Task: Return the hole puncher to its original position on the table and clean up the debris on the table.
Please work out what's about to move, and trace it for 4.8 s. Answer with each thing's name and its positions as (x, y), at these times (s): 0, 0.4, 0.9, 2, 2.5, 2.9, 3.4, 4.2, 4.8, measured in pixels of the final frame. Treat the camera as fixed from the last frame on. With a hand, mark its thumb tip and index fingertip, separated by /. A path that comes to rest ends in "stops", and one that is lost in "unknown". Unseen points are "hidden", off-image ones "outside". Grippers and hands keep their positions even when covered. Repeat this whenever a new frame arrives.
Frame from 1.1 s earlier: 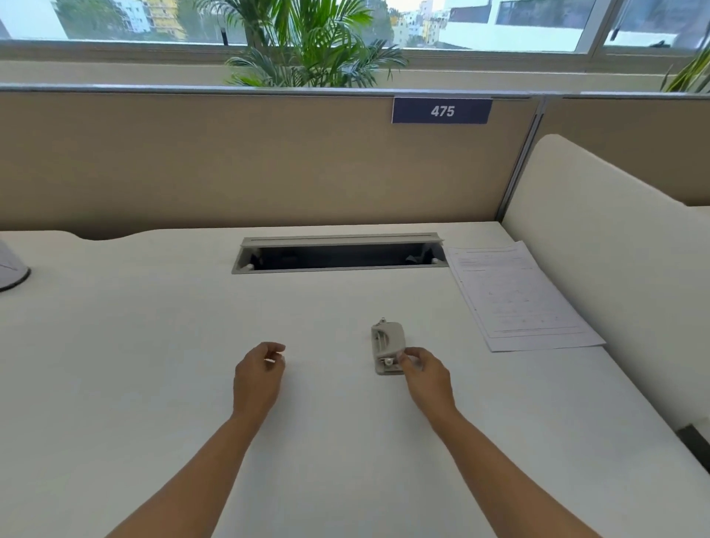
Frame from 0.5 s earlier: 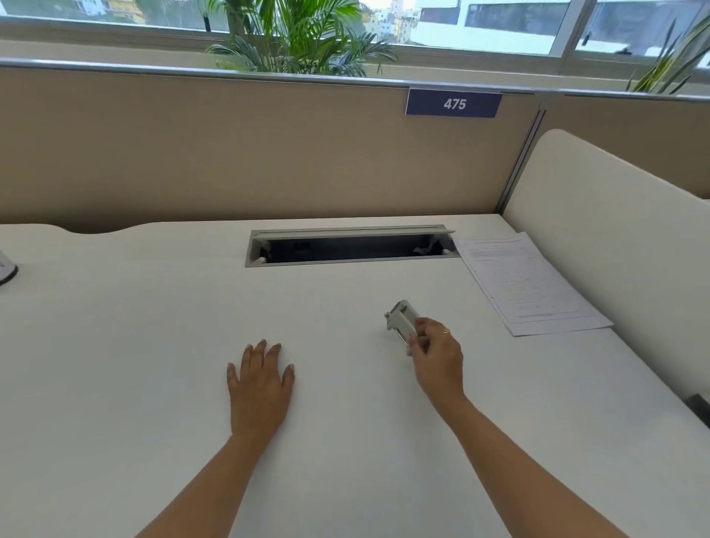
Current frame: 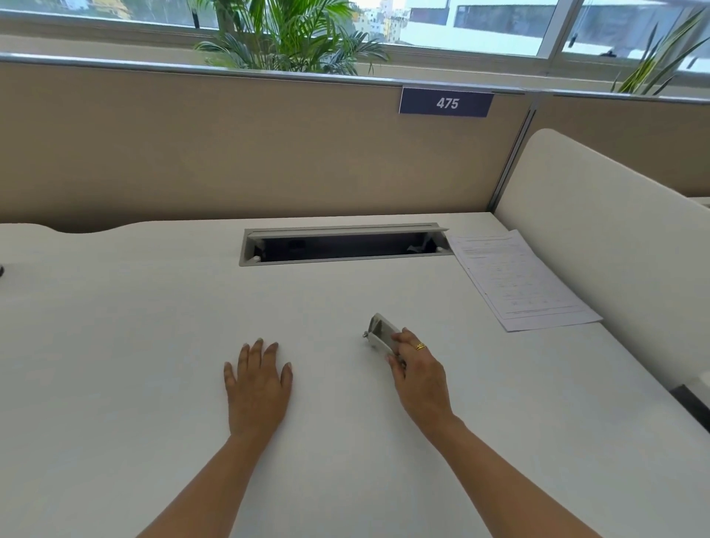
grey hole puncher: (384, 335) (430, 319) (423, 328) (383, 330) (382, 330) (378, 341) (410, 327) (453, 333) (457, 333)
left hand: (284, 363)/(271, 341) (285, 363)/(271, 340) (287, 358)/(280, 342) (354, 311)/(357, 300) (348, 308)/(348, 304) (315, 342)/(309, 327) (298, 349)/(298, 330) (297, 352)/(288, 330) (298, 354)/(288, 332)
right hand: (393, 351)/(391, 342) (444, 320)/(442, 322) (438, 329)/(432, 329) (400, 330)/(386, 338) (402, 327)/(392, 333) (392, 355)/(389, 356) (424, 331)/(421, 328) (470, 327)/(464, 331) (409, 348)/(410, 342)

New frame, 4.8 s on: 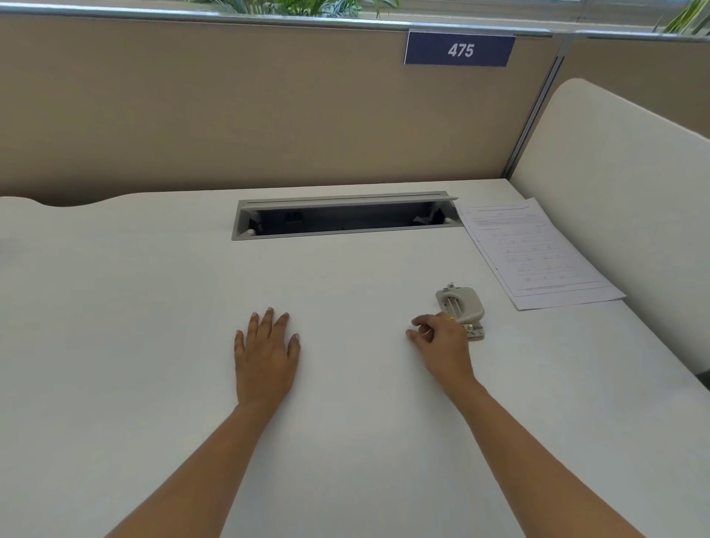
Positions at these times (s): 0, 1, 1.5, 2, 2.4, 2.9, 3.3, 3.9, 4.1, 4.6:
left hand: (292, 334)/(282, 310) (291, 333)/(281, 311) (291, 334)/(281, 311) (291, 333)/(281, 311) (288, 338)/(278, 314) (212, 375)/(195, 351) (73, 383)/(54, 356) outside outside outside
right hand: (411, 328)/(412, 321) (422, 323)/(418, 327) (412, 334)/(415, 330) (405, 339)/(399, 341) (377, 357)/(376, 357) (321, 373)/(323, 372) (200, 363)/(210, 364) outside outside outside

